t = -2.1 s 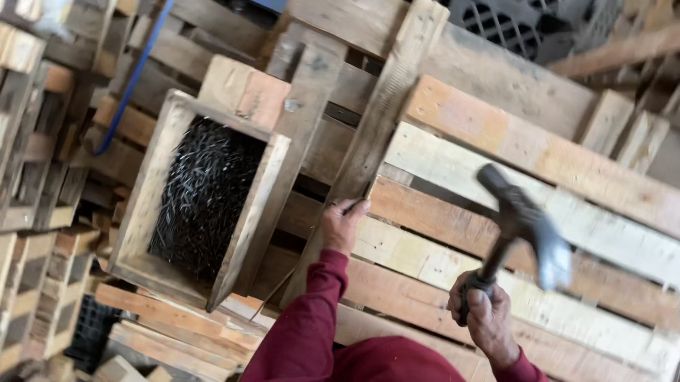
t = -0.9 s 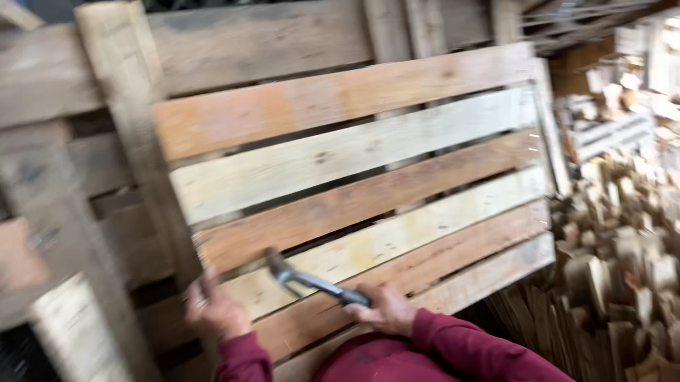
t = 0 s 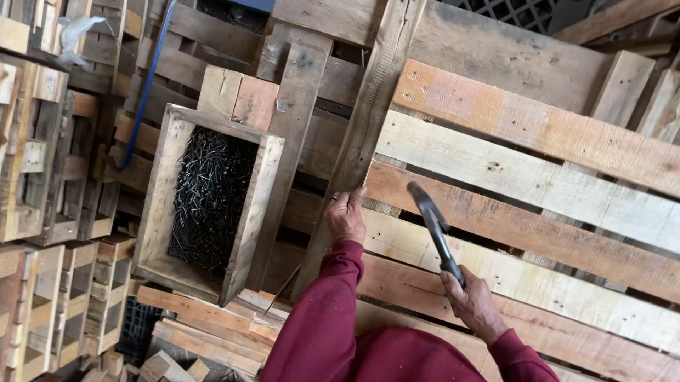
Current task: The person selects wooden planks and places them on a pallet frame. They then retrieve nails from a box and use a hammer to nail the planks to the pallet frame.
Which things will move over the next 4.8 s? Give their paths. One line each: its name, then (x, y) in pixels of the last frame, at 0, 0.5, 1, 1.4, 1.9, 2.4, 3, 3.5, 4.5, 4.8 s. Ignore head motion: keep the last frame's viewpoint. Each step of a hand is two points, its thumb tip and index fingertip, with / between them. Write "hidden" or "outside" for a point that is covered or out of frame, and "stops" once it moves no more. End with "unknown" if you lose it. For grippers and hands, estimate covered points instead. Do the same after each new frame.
claw hammer: (439, 238) (624, 291) (535, 248) (492, 226) (455, 208) (444, 227) (436, 246) (432, 235) (420, 216) (428, 214)
small bunch of dark nails: (350, 202) (350, 194) (349, 191) (345, 191) (350, 198) (356, 206) (357, 196) (364, 190) hidden hidden
left hand: (365, 179)/(359, 190) (361, 174)/(360, 186) (358, 169)/(357, 182) (351, 177)/(338, 180) (331, 174)/(335, 175) (351, 187)/(356, 188) (364, 188)/(362, 184) (377, 175)/(374, 168) (321, 172)/(320, 172) (324, 171)/(331, 177)
right hand: (446, 274)/(449, 288) (512, 237)/(519, 225) (522, 231)/(505, 212) (575, 218)/(544, 203) (453, 259)/(453, 251) (441, 274)/(443, 277) (432, 278)/(432, 286) (433, 269)/(435, 276) (448, 254)/(448, 264) (542, 269)/(526, 242)

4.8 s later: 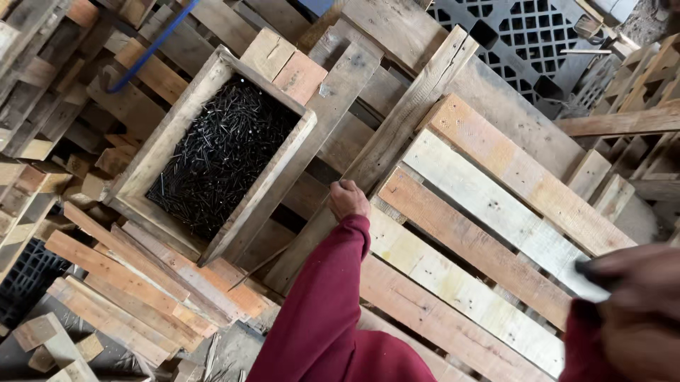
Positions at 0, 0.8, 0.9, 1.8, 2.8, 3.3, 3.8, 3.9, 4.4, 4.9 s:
claw hammer: (432, 235) (438, 237) (435, 237) (416, 236) (423, 286) (409, 258) (414, 260) (428, 264) (394, 301) (398, 306)
small bunch of dark nails: hidden hidden hidden (340, 216) (361, 220) (368, 222) (364, 219) (348, 218) hidden hidden
left hand: (342, 171)/(344, 179) (340, 178)/(332, 174) (334, 171)/(333, 175) (339, 191)/(342, 188) (376, 205)/(372, 203) (381, 211)/(378, 209) (378, 209)/(372, 206) (364, 208)/(363, 202) (349, 235)/(346, 227) (354, 239)/(350, 231)
right hand: (551, 293)/(536, 271) (449, 266)/(446, 268) (534, 265)/(518, 270) (417, 271)/(418, 285) (417, 322)/(414, 328) (418, 300)/(413, 303) (416, 296)/(412, 304) (422, 305)/(415, 306) (388, 335)/(384, 342) (389, 334)/(386, 340)

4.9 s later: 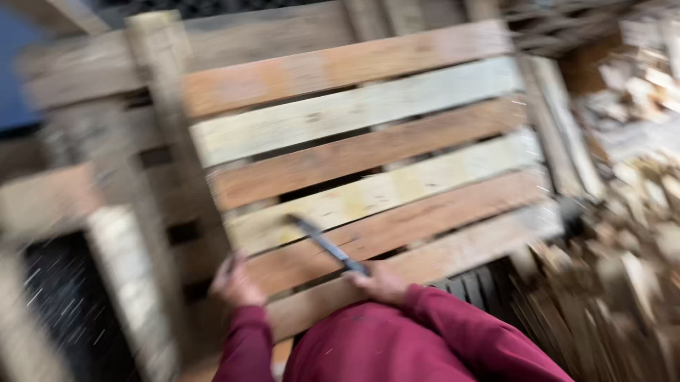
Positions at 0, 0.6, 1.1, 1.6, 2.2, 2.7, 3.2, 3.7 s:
claw hammer: (329, 246) (314, 197) (288, 187) (304, 174) (289, 173) (298, 185) (318, 199) (322, 196)
small bunch of dark nails: hidden (221, 249) (220, 245) (223, 243) (215, 246) (208, 274) (234, 274) (214, 258)
left hand: (239, 244)/(234, 239) (224, 228)/(223, 226) (222, 226)/(221, 225) (223, 224)/(228, 232) (217, 224)/(214, 231) (185, 267)/(185, 262) (228, 256)/(229, 259) (209, 242)/(212, 246)
right hand: (338, 273)/(350, 275) (336, 232)/(344, 241) (324, 213)/(334, 226) (330, 202)/(342, 216) (321, 206)/(330, 205) (328, 209)/(341, 216) (351, 219)/(365, 220) (354, 225)/(361, 223)

